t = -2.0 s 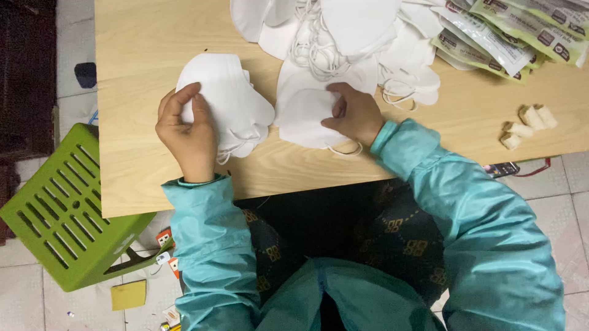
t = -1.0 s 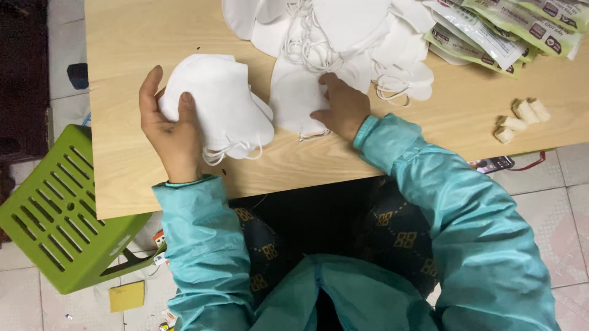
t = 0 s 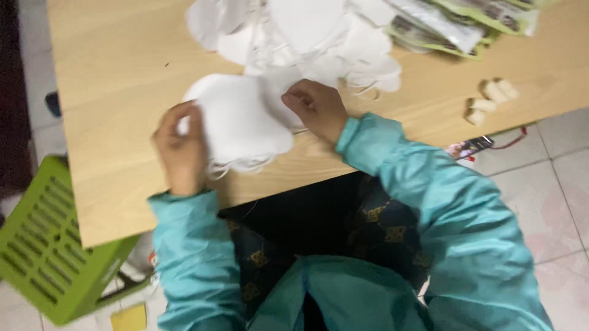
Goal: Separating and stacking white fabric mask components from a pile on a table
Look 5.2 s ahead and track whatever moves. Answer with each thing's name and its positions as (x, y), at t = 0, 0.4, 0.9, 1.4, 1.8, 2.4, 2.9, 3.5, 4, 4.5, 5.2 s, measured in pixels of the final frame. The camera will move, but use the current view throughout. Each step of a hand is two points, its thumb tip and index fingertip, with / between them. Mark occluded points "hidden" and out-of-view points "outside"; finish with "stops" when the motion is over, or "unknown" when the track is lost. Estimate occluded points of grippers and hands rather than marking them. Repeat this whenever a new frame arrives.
stack of white masks: (237, 121) (207, 125) (231, 137) (207, 113) (213, 120) (197, 120) (235, 119) (220, 127) (228, 113) (225, 115) (203, 104)
white folded mask: (239, 116) (209, 118) hidden hidden hidden hidden hidden hidden hidden hidden hidden
white folded mask: hidden (270, 96) (250, 94) (207, 108) hidden hidden hidden hidden hidden hidden hidden
white folded mask: hidden hidden hidden hidden (268, 94) (280, 107) (289, 105) (249, 99) (231, 104) (227, 106) hidden
white folded mask: hidden hidden hidden hidden hidden hidden hidden hidden hidden (289, 34) (200, 97)
left hand: (195, 111)/(196, 105) (172, 122)/(166, 108) (196, 107)/(201, 105) (174, 104)/(154, 83) (177, 106)/(173, 93) (165, 110)/(157, 97) (204, 108)/(207, 96) (188, 95)/(196, 100) (201, 99)/(200, 91) (196, 103)/(172, 80) (168, 97)/(126, 77)
right hand: (286, 99)/(288, 98) (294, 88)/(292, 77) (269, 105)/(267, 107) (294, 93)/(294, 80) (312, 87)/(323, 65) (308, 135)/(314, 144) (296, 115)/(308, 105) (257, 109)/(261, 114) (260, 91)/(257, 102) (322, 49)/(320, 68) (321, 71)/(328, 63)

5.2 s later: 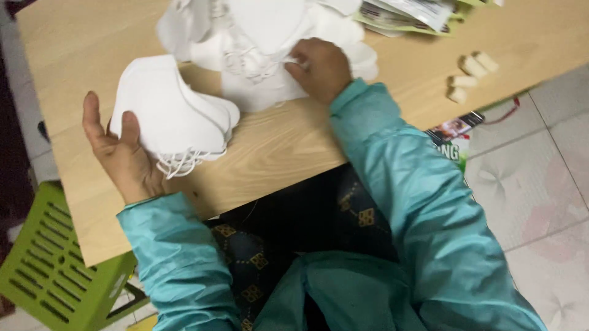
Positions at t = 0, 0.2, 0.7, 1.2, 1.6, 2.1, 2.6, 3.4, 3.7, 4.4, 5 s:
stack of white masks: (172, 115) (187, 115) (197, 125) (225, 121) (229, 123) (230, 122) (229, 122) (231, 135) (213, 117) (210, 112) (202, 117)
white folded mask: (168, 109) (182, 108) (193, 119) hidden hidden hidden hidden hidden hidden hidden hidden
white folded mask: (260, 90) (256, 85) (266, 77) (223, 105) (229, 113) (230, 113) (228, 111) (214, 110) (208, 109) hidden hidden
white folded mask: hidden hidden hidden (260, 11) (258, 9) (253, 8) (258, 9) (233, 90) (261, 82) (202, 95) (186, 97)
white folded mask: hidden hidden hidden hidden hidden hidden hidden hidden (249, 5) (255, 8) (229, 56)
left hand: (135, 113)/(90, 99) (146, 111)/(133, 98) (159, 110)/(159, 104) (185, 102)/(189, 101) (196, 101)/(198, 100) (198, 101)/(199, 99) (199, 96)/(202, 92) (191, 94)/(194, 88) (165, 93)/(172, 87) (169, 97)/(148, 74) (155, 99)/(154, 84)
right hand: (287, 66)/(293, 57) (281, 81)/(289, 55) (298, 73)/(297, 64) (265, 114)/(264, 111) (281, 38)/(271, 14) (285, 45)/(263, 36) (243, 88)/(225, 79) (248, 60)/(244, 51) (261, 55)/(246, 38) (302, 20)/outside (259, 21)/(253, 18)

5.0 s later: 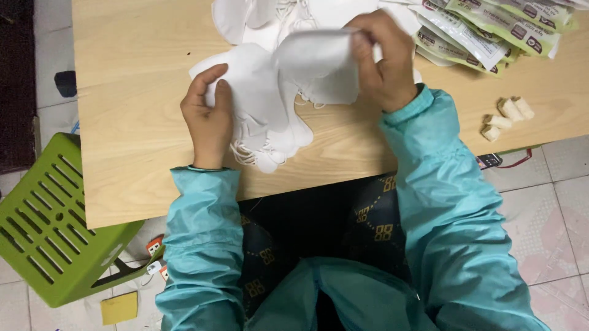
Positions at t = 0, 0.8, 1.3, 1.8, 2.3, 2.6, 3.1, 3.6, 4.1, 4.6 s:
stack of white masks: (260, 110) (266, 115) (266, 116) (265, 116) (279, 130) (280, 130) (286, 131) (294, 127) (301, 127) (301, 126)
white folded mask: (318, 60) (266, 105) (266, 107) (265, 107) hidden hidden hidden hidden hidden hidden
white folded mask: hidden (336, 16) (339, 22) (353, 51) (292, 129) (287, 130) (291, 132) (301, 127) (305, 128) (308, 125)
white folded mask: hidden hidden hidden hidden hidden hidden hidden (339, 11) (354, 11) (469, 152)
left hand: (220, 83)/(224, 68) (239, 89)/(244, 75) (240, 90)/(246, 79) (240, 88)/(246, 80) (264, 92)/(278, 91) (255, 88)/(268, 93) (263, 91)/(264, 96) (283, 107)/(288, 99) stops
right hand: (359, 34)/(349, 30) (361, 37)/(353, 13) (350, 52)/(349, 44) (405, 18)/(397, 16) (298, 87)/(296, 85) (301, 83)/(294, 82) (292, 93)/(288, 88) (397, 62)/(389, 52) (374, 46)/(365, 45) (481, 134)/(505, 122)

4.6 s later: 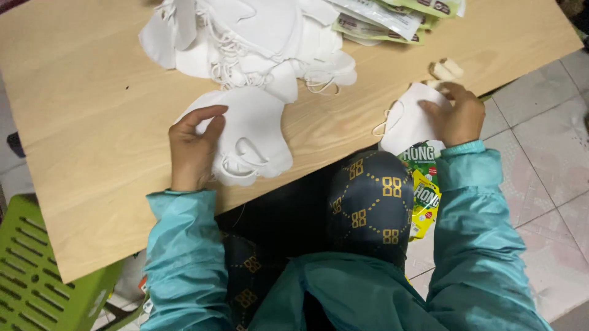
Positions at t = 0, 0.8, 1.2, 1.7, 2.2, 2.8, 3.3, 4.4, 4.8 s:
stack of white masks: (244, 133) (235, 136) (229, 143) (220, 141) (223, 135) (208, 127) (208, 126) (228, 143) (218, 136)
white folded mask: (250, 131) (240, 133) (234, 141) hidden hidden hidden hidden hidden hidden
white folded mask: (414, 120) (440, 155) (353, 139) (253, 120) (232, 128) (210, 115) (209, 114) hidden hidden
white folded mask: (258, 23) (258, 23) (258, 23) (258, 23) (258, 23) (261, 18) (256, 24) (235, 138) (221, 133)
left hand: (222, 118)/(223, 109) (213, 118)/(214, 110) (210, 124)/(210, 114) (196, 118)/(195, 107) (197, 115)/(193, 112) (166, 117)/(159, 97) (166, 114)/(167, 102) (199, 114)/(202, 110) (187, 111)/(188, 115)
right hand: (420, 101)/(438, 85) (413, 136)/(402, 133) (295, 328)/(278, 314) (232, 105)/(225, 93) (234, 70)/(229, 67) (280, 55)/(271, 39) (291, 53)/(264, 34) (227, 89)/(217, 85) (267, 58)/(257, 44)

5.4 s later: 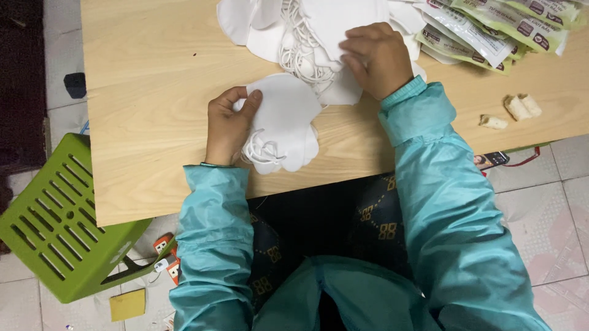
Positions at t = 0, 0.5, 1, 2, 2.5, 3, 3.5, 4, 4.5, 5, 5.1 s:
stack of white masks: (278, 122) (279, 123) (278, 124) (274, 117) (272, 114) (284, 129) (275, 116) (266, 115) (285, 132) (275, 115) (277, 118)
white folded mask: (339, 24) (339, 26) (328, 57) (273, 104) (268, 99) hidden hidden hidden hidden hidden hidden
white folded mask: hidden hidden hidden (343, 25) (333, 61) (294, 125) (272, 112) (256, 100) hidden hidden hidden
white folded mask: hidden hidden hidden hidden hidden (358, 22) (349, 24) (317, 97) (295, 134) (276, 110) (277, 112)
left hand: (259, 92)/(259, 98) (261, 93)/(263, 96) (259, 93)/(258, 92) (244, 85)/(235, 75) (236, 87)/(237, 72) (279, 102)/(277, 98) (247, 90)/(234, 65) (224, 85)/(226, 71) (282, 102)/(284, 100) (250, 91)/(225, 61) (251, 91)/(238, 67)
right hand: (346, 57)/(340, 46) (342, 60)/(339, 50) (375, 31)/(365, 27) (331, 69)/(332, 45) (366, 33)/(354, 28) (294, 78)/(293, 70) (344, 54)/(341, 48) (336, 68)/(325, 68) (294, 89)/(288, 89) (360, 65)/(353, 43) (356, 64)/(352, 45)

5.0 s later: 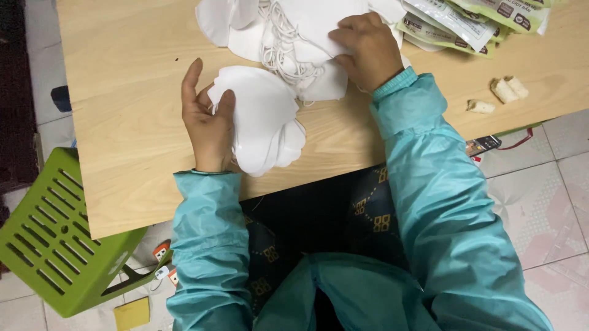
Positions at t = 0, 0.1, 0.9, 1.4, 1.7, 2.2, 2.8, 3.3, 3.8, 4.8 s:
stack of white masks: (258, 118) (260, 120) (262, 120) (261, 120) (262, 121) (258, 121) (272, 130) (258, 118) stops
white folded mask: (322, 26) (322, 28) (322, 27) (324, 26) (326, 25) (301, 75) (276, 125) (257, 109) (248, 112) hidden
white folded mask: hidden hidden hidden hidden hidden hidden (330, 25) (326, 27) (304, 62) (251, 109)
left hand: (230, 95)/(202, 66) (231, 95)/(216, 71) (236, 95)/(235, 83) (235, 96)/(234, 83) (234, 95)/(234, 83) (226, 93)/(225, 81) (257, 100)/(252, 93) (229, 95)/(216, 73) (218, 92)/(217, 80) (220, 90)/(202, 74)
right hand: (341, 60)/(332, 38) (337, 59)/(331, 41) (343, 56)/(330, 36) (338, 61)/(330, 33) (339, 56)/(332, 40) (329, 41)/(323, 41) (280, 77)/(279, 72) (332, 59)/(327, 38) (353, 25)/(342, 22) (335, 64)/(328, 40)

